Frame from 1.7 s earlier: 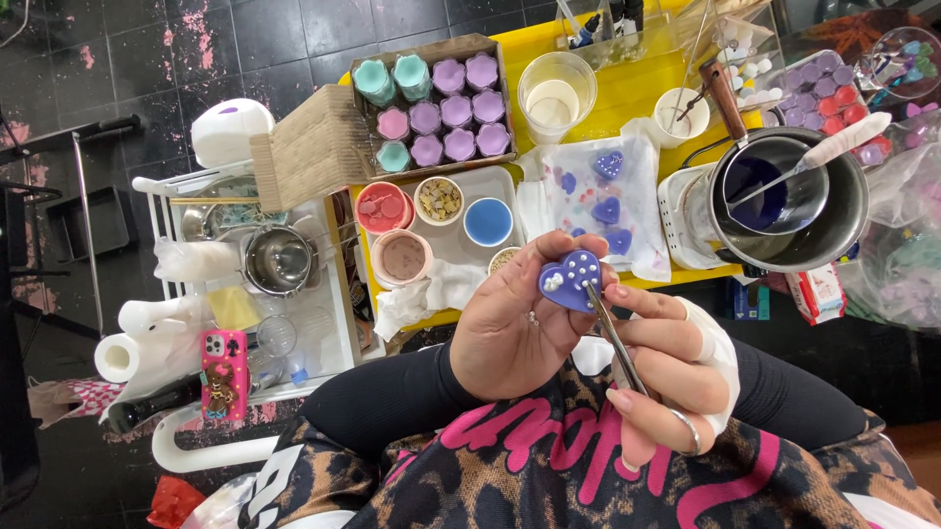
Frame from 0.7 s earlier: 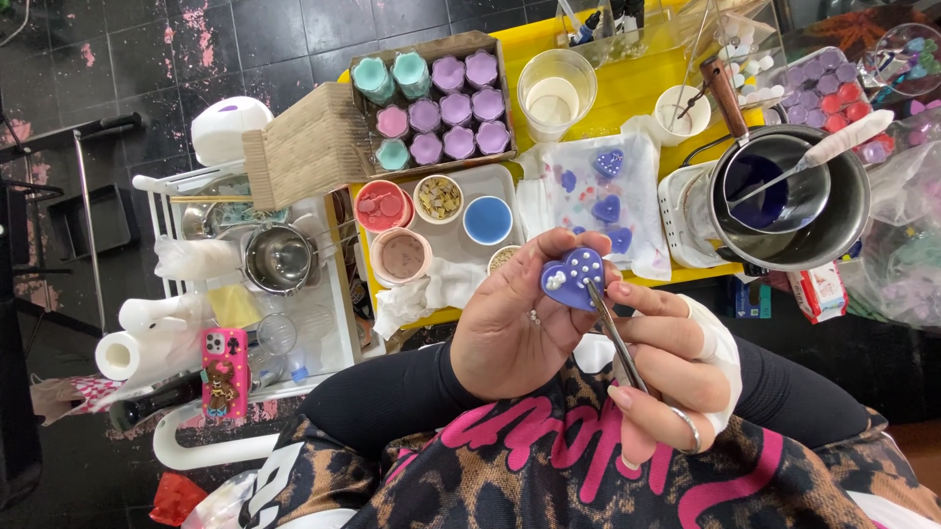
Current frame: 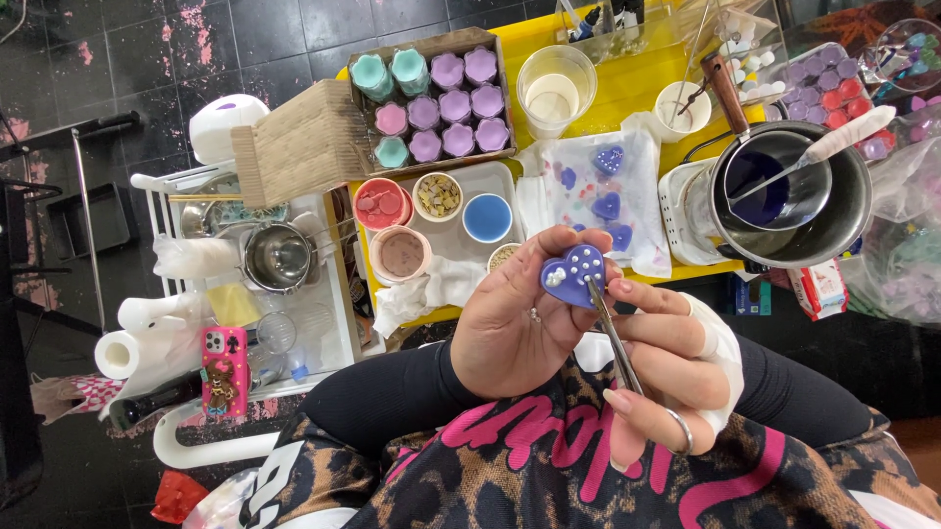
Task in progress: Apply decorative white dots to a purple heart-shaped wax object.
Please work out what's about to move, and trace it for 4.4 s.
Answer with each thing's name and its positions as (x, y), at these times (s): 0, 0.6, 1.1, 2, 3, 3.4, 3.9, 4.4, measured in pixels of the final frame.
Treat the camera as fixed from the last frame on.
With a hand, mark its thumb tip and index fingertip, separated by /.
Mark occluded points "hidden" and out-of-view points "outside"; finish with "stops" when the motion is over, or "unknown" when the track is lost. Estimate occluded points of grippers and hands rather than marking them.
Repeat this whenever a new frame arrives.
purple wax heart with white dots: (573, 275) (574, 274) (576, 275) (581, 272) (563, 249) stops
small metal scissors: (617, 345) (617, 345) (681, 383) (638, 379) (578, 350) (574, 350) (569, 353) (656, 351)
left hand: (525, 251)/(569, 245) (527, 251)/(568, 245) (528, 248)/(575, 237) (530, 248)/(576, 243) (512, 227)/(559, 210) (513, 228)/(561, 211) (513, 227)/(559, 209) (518, 236)/(563, 212)
right hand: (616, 468)/(619, 395) (611, 463)/(622, 396) (719, 505)/(752, 423) (671, 510)/(710, 424) (592, 468)/(599, 391) (602, 470)/(595, 386) (595, 467)/(583, 388) (675, 486)/(656, 401)

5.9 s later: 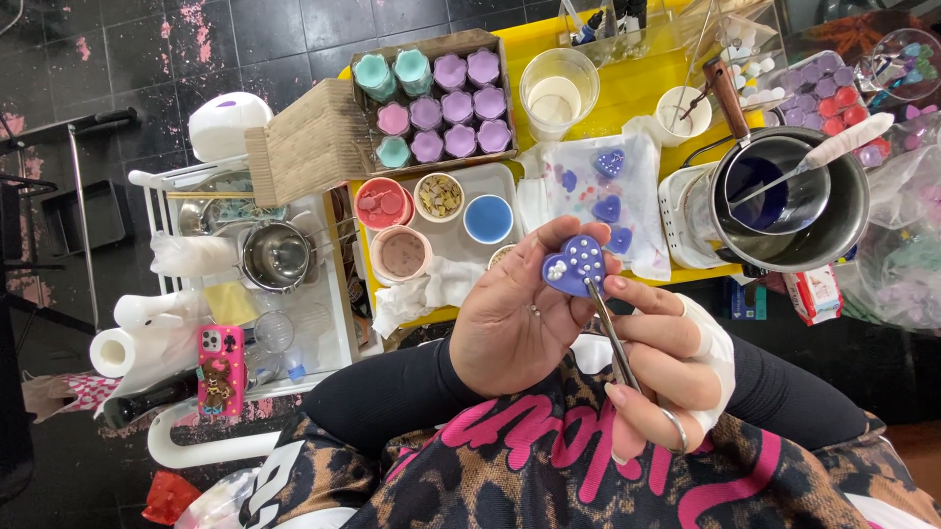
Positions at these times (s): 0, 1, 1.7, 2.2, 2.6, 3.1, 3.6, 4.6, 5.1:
small metal scissors: (617, 347) (620, 346) (639, 367) (621, 413) (624, 400) (617, 391) (612, 387) (618, 384) (668, 370)
left hand: (523, 243)/(572, 230) (528, 246)/(575, 229) (523, 247)/(572, 228) (528, 236)/(590, 240) (531, 237)/(599, 242) (531, 237)/(602, 242) (535, 236)/(603, 244) (535, 237)/(607, 242) (518, 228)/(579, 229)
right hand: (620, 458)/(619, 392) (617, 458)/(618, 394) (640, 488)/(642, 420) (674, 511)/(680, 444) (660, 505)/(677, 429) (659, 501)/(674, 425) (653, 495)/(666, 420) (664, 494)/(671, 417) (737, 493)/(738, 392)

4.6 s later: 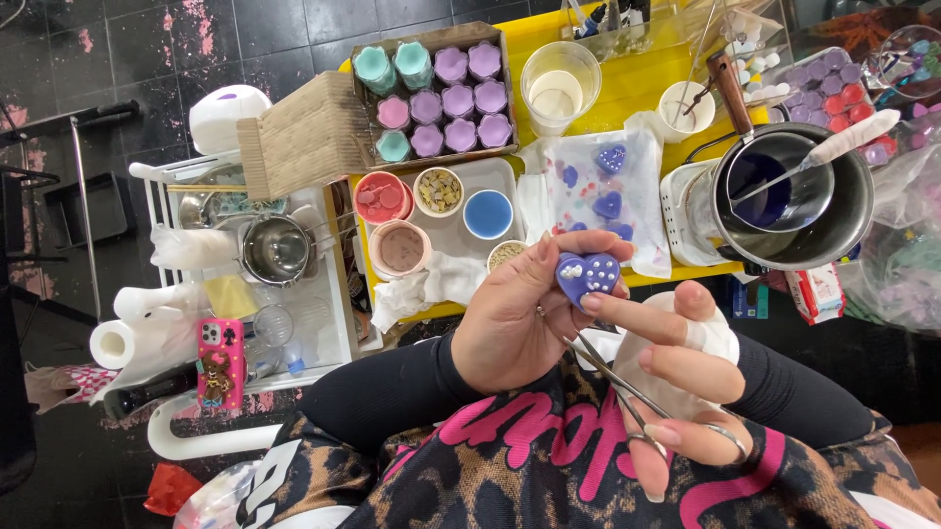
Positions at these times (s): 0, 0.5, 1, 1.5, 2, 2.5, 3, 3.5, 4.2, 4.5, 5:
purple wax heart with white dots: (587, 276) (559, 269) (514, 262) (488, 260) (498, 263) (504, 256) (535, 258) stops
small metal scissors: (617, 384) (669, 370) (667, 271) (552, 259) (587, 211) (654, 302) (595, 339) (575, 339) (576, 336) (581, 337) (588, 339)
left hand: (536, 235)/(609, 241) (520, 225)/(581, 227) (484, 229)/(534, 217) (442, 238)/(491, 222) (456, 244)/(501, 221) (462, 233)/(497, 211) (484, 233)/(528, 222) stops
right hand: (663, 495)/(671, 418) (737, 495)/(739, 394) (738, 338)/(703, 289) (560, 302)/(530, 298) (596, 232)/(593, 210) (742, 374)/(683, 310) (671, 427)/(632, 357) (635, 426)/(607, 361) (627, 427)/(608, 357) (641, 427)/(610, 358) (657, 427)/(621, 361)

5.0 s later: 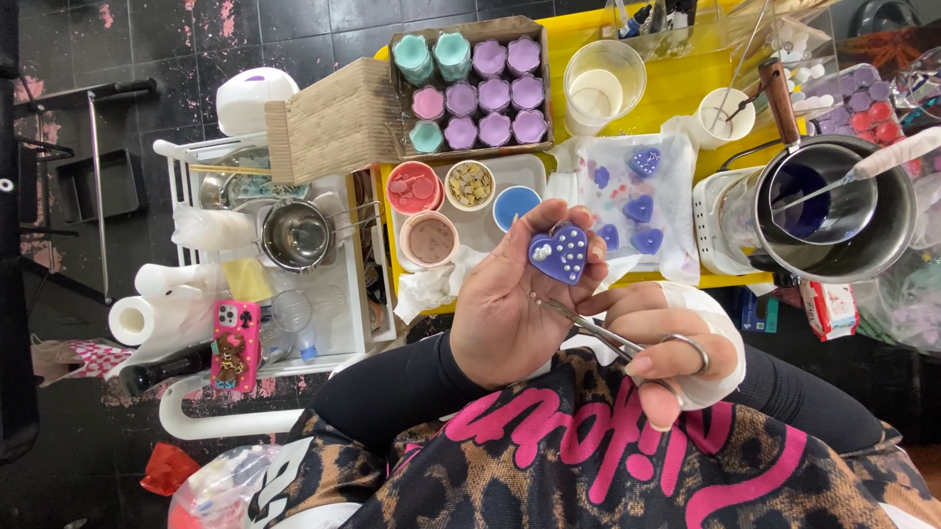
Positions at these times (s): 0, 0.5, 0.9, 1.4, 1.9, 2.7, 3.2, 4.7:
purple wax heart with white dots: (559, 253) (559, 252) (559, 252) (566, 265) (562, 273) (572, 276) stops
small metal scissors: (606, 338) (594, 335) (593, 338) (663, 340) (600, 357) stops
left hand: (511, 222)/(557, 218) (509, 222)/(557, 218) (509, 222)/(558, 210) (513, 230)/(570, 230) (511, 228)/(572, 244) (521, 231)/(579, 252) (527, 230)/(583, 252) (530, 230)/(584, 251)
right hand: (671, 429)/(639, 361) (642, 432)/(623, 356) (640, 430)/(618, 363) (741, 450)/(716, 373) (619, 443)/(620, 398) (605, 427)/(616, 397) stops

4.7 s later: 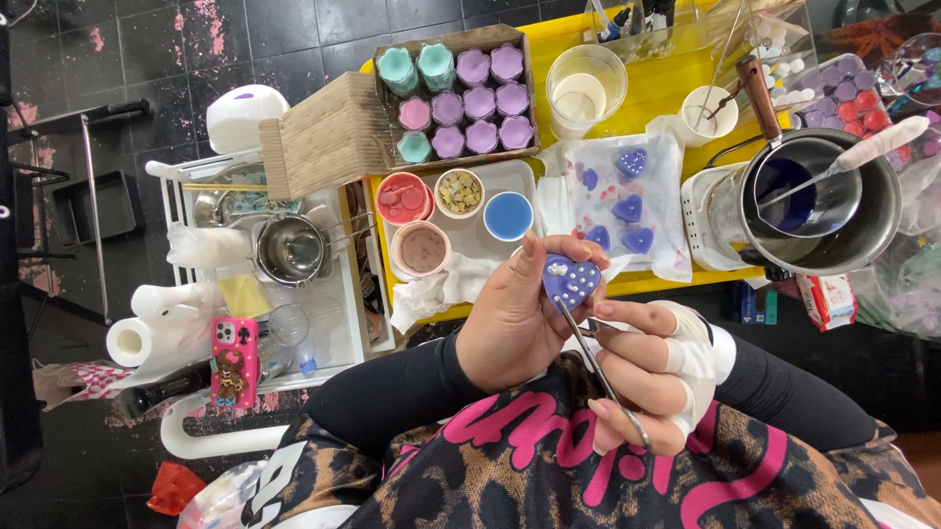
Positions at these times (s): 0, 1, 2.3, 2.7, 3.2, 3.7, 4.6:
small metal scissors: (594, 361) (591, 362) (592, 360) (592, 360) (592, 360) (636, 397) (618, 392)
right hand: (600, 436)/(608, 403) (594, 430)/(604, 400) (597, 432)/(606, 402) (598, 433)/(605, 399) (598, 433)/(609, 398) (658, 482)/(677, 443) (656, 486)/(678, 412)

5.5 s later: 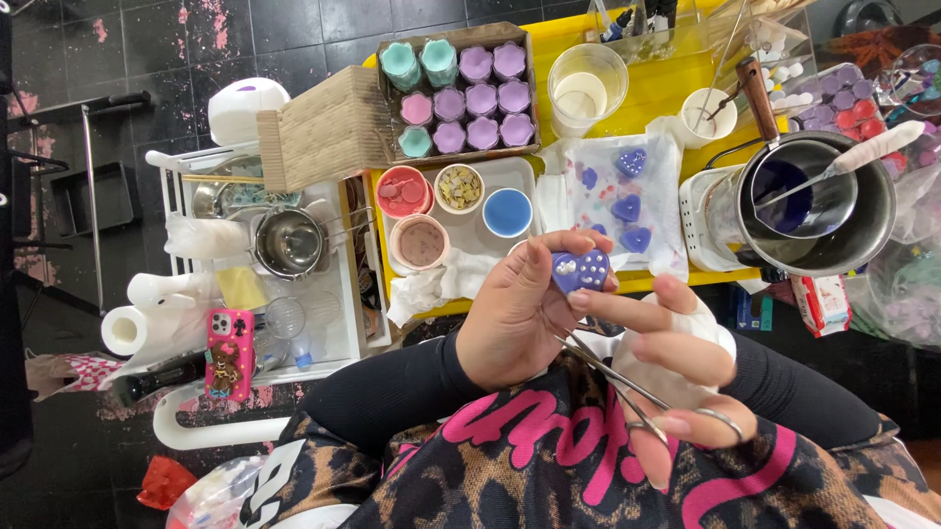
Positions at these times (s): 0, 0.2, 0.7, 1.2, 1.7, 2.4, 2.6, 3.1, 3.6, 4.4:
purple wax heart with white dots: (581, 272) (577, 276) (580, 272) (571, 270) (562, 257) (568, 260) stops
small metal scissors: (616, 381) (658, 404) (602, 381) (637, 396) (604, 350) (588, 350) (594, 350) (597, 351) (593, 349) (637, 357)
left hand: (530, 245)/(583, 247) (524, 245)/(580, 245) (527, 243)/(587, 234) (520, 233)/(583, 225) (508, 222)/(560, 214) (512, 222)/(560, 233) (513, 223)/(561, 235) (516, 222)/(564, 237) (516, 221)/(561, 238) (513, 231)/(563, 226)
right hand: (658, 486)/(683, 406) (702, 508)/(731, 440) (647, 487)/(663, 410) (693, 507)/(714, 435) (642, 459)/(644, 382) (610, 453)/(611, 373) (618, 456)/(614, 375) (630, 461)/(623, 378) (625, 460)/(618, 378) (689, 471)/(666, 392)

